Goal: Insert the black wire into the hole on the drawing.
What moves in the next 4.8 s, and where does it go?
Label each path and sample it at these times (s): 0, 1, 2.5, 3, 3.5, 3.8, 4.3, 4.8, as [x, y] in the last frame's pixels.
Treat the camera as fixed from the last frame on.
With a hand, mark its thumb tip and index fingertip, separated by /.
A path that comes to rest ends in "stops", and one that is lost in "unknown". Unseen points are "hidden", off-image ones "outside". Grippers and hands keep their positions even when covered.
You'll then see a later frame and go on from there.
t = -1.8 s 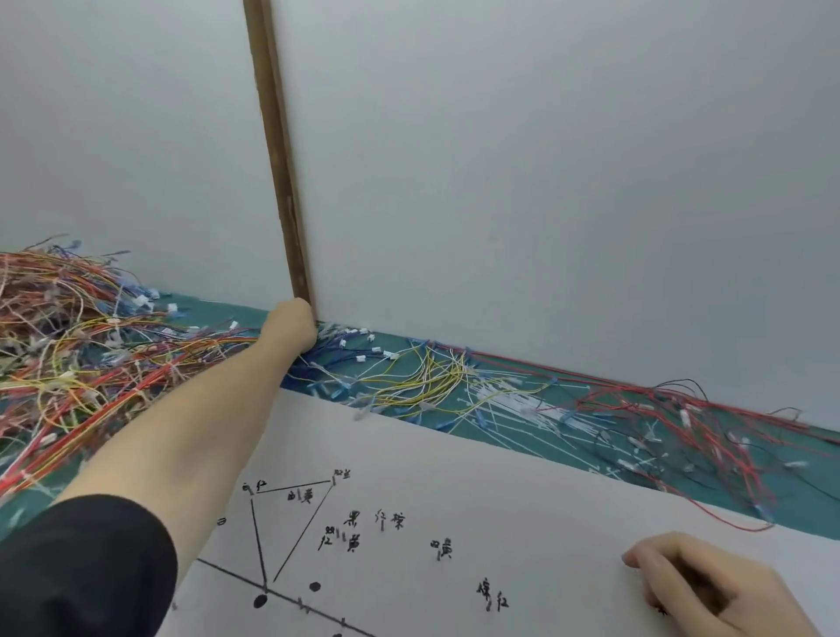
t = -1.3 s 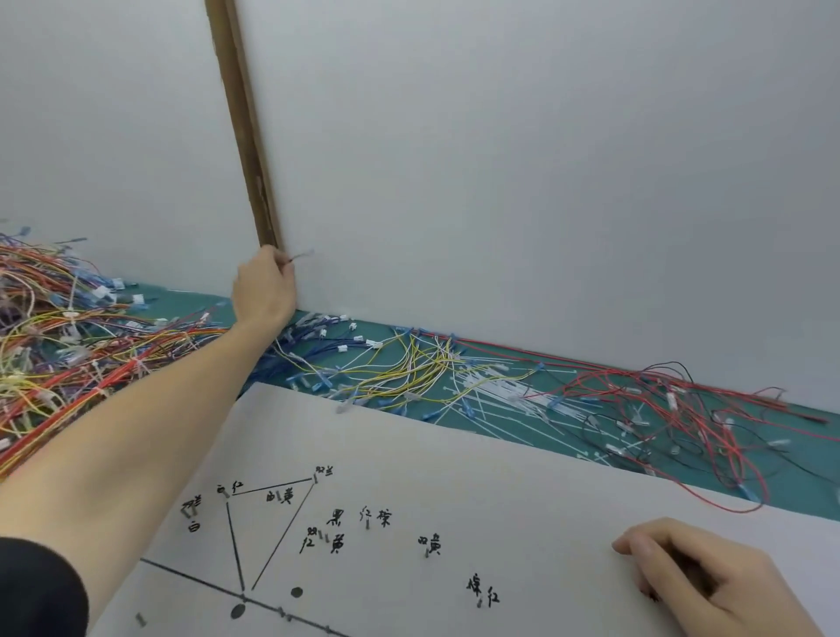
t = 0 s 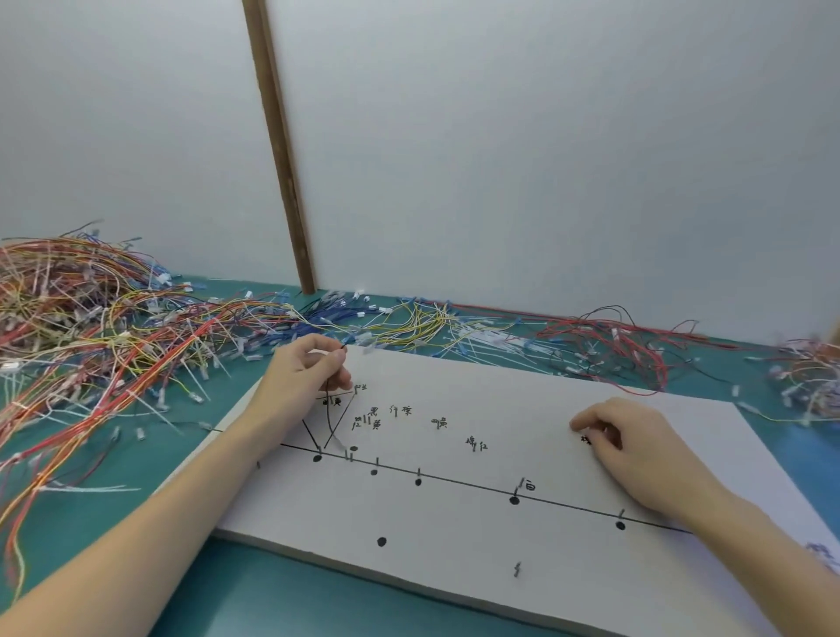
black wire with clear connectors: [329, 415] [506, 419] [510, 487] [499, 487] [498, 490] [505, 490] [493, 496] [494, 492]
left hand: [340, 351]/[341, 355] [496, 360]/[489, 361] [491, 417]/[492, 404] [491, 422]/[497, 411] [501, 423]/[507, 419] [498, 424]/[495, 420] [487, 426]/[499, 429] [481, 434]/[497, 437]
right hand: [592, 431]/[570, 430] [646, 413]/[636, 408] [506, 486]/[501, 464] [504, 494]/[507, 488] [497, 497]/[484, 468] [495, 514]/[485, 466] [494, 507]/[490, 473] [500, 490]/[488, 467]

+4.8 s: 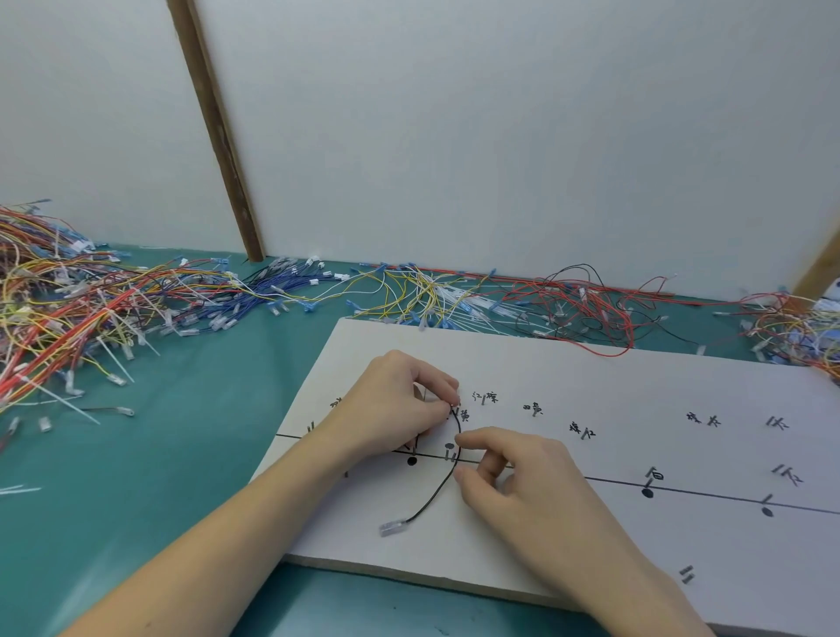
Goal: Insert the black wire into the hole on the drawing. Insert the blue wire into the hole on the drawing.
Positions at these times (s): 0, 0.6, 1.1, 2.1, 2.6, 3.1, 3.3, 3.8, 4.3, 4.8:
blue double wire with white connector: hidden hidden hidden [270, 202] [266, 199] [274, 242] [266, 260] [235, 232] [184, 116] [182, 148]
left hand: [440, 405]/[457, 408] [420, 368]/[439, 360] [280, 263]/[268, 268] [229, 183]/[235, 188] [232, 191]/[240, 199] [277, 252]/[261, 254] [274, 276]/[251, 266] [251, 225]/[244, 238] [184, 92]/[209, 115] [169, 115]/[200, 129]
right hand: [457, 465]/[446, 441] [480, 434]/[463, 436] [475, 451]/[463, 436] [467, 452]/[453, 432] stops

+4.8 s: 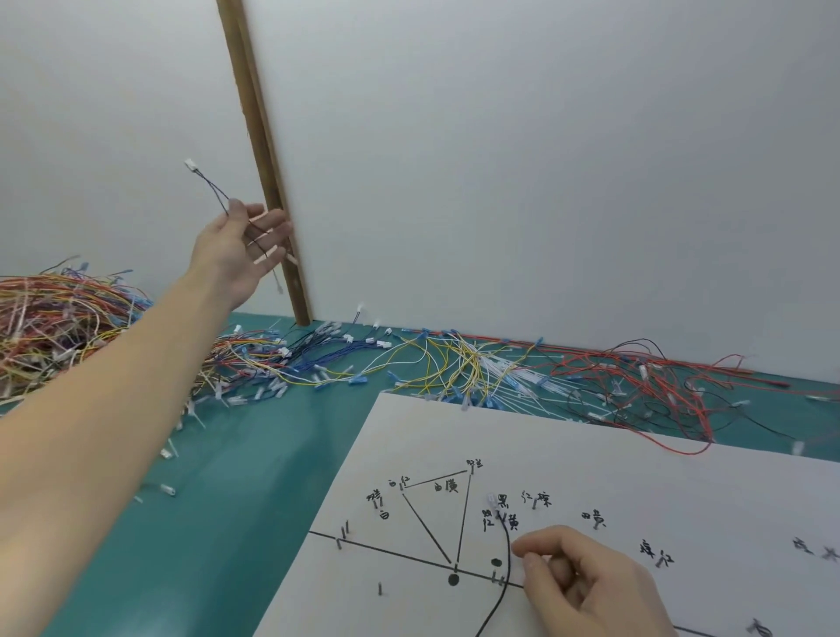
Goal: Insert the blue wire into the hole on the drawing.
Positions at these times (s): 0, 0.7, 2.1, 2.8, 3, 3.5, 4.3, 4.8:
blue double wire with white connector: [244, 234] [490, 548] [528, 513] [501, 573] [499, 587] [495, 600] [491, 613] [473, 611]
left hand: [235, 206]/[262, 217] [518, 482]/[547, 533] [486, 372]/[497, 370] [476, 454]/[479, 445] [478, 460]/[482, 451] [473, 460]/[480, 454] [488, 580]/[467, 569] [476, 553]/[471, 550]
right hand: [518, 569]/[504, 553] [518, 581]/[447, 522] [561, 514]/[524, 524] [494, 602]/[494, 550] [479, 630]/[510, 501] outside/[496, 532] outside/[457, 590] outside/[437, 616]

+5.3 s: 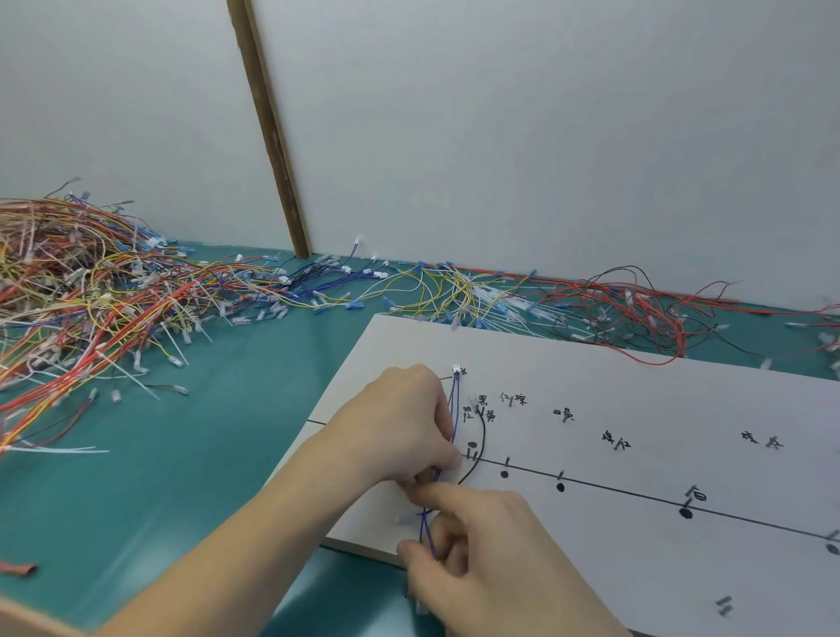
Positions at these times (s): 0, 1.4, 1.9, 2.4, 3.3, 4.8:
blue double wire with white connector: [437, 473] [436, 448] [423, 457] [412, 439] stops
left hand: [444, 455]/[440, 442] [418, 453]/[445, 455] [363, 454]/[380, 457] [358, 389]/[364, 389] [366, 395]/[375, 392] [365, 325]/[370, 327]
right hand: [410, 538]/[382, 491] [443, 436]/[428, 445] [423, 436]/[432, 448] [412, 433]/[412, 434] [419, 449]/[419, 457] [415, 447]/[404, 443]

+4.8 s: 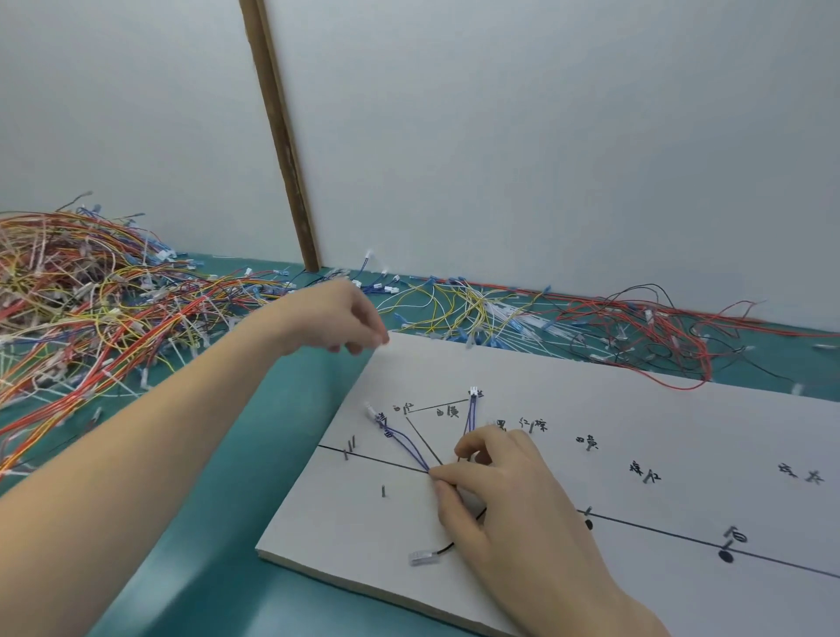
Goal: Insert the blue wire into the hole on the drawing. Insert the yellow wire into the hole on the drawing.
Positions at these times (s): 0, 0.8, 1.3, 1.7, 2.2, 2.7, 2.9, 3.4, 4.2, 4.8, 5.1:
blue double wire with white connector: [429, 470] [433, 472] [447, 478] [465, 466] stops
yellow and white wire with blue connectors: hidden [395, 275] [315, 152] [417, 263] [485, 412] [473, 427] [493, 437] [469, 460] [451, 492] [456, 502] [455, 511]
left hand: [378, 343]/[383, 346] [395, 274]/[396, 280] [303, 127]/[305, 131] [429, 209]/[428, 237] [467, 337]/[467, 346] [464, 326]/[468, 311] [472, 337]/[467, 328] [465, 389]/[443, 387] [454, 398]/[453, 396] [458, 477]/[460, 473] [463, 485]/[458, 472]
right hand: [433, 477]/[420, 472] [439, 496]/[430, 487] [452, 452]/[437, 450] [528, 395]/[495, 375] [480, 414]/[445, 409] [486, 414]/[449, 381] [494, 395]/[453, 419] [475, 478]/[467, 421] [456, 511]/[446, 462] [438, 533]/[453, 504] [441, 544]/[460, 543]

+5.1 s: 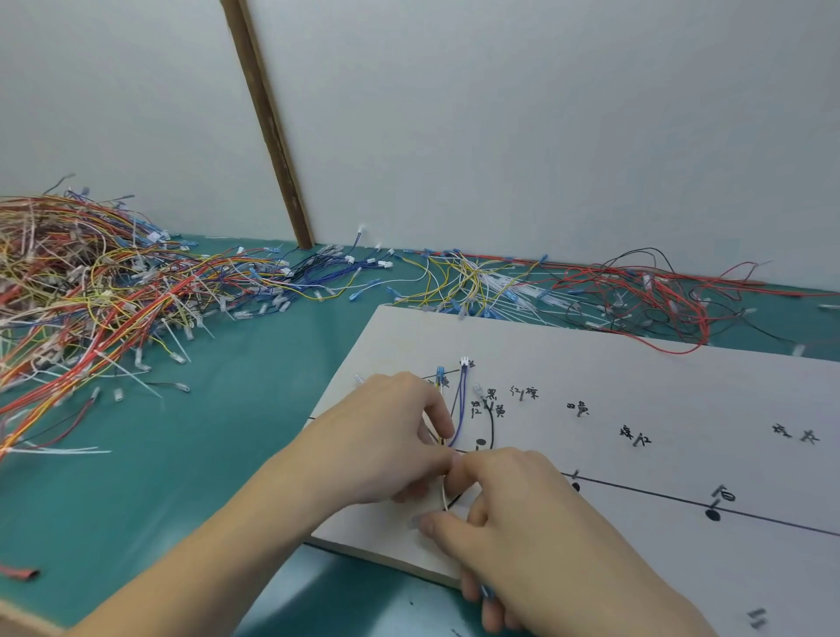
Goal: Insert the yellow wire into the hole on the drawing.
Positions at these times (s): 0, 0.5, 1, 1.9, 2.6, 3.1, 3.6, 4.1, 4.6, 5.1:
yellow and white wire with blue connectors: [444, 478] [442, 480] [445, 467] [463, 446] [467, 457] [469, 458] [477, 459] [478, 461] [470, 464] [470, 463]
left hand: [452, 454]/[447, 441] [422, 465]/[444, 438] [417, 445]/[443, 437] [422, 432]/[457, 449] [413, 438]/[464, 454] [410, 435]/[466, 450] [405, 441]/[475, 454] [401, 441]/[475, 455] [409, 441]/[466, 455] [412, 439]/[467, 454]
right hand: [427, 510]/[447, 509] [451, 516]/[450, 490] [480, 500]/[467, 508] [504, 411]/[517, 428] [501, 399]/[501, 393] [480, 390]/[481, 389] [489, 388]/[480, 390] [508, 391]/[491, 398] [497, 388]/[480, 395] [499, 390]/[485, 395]

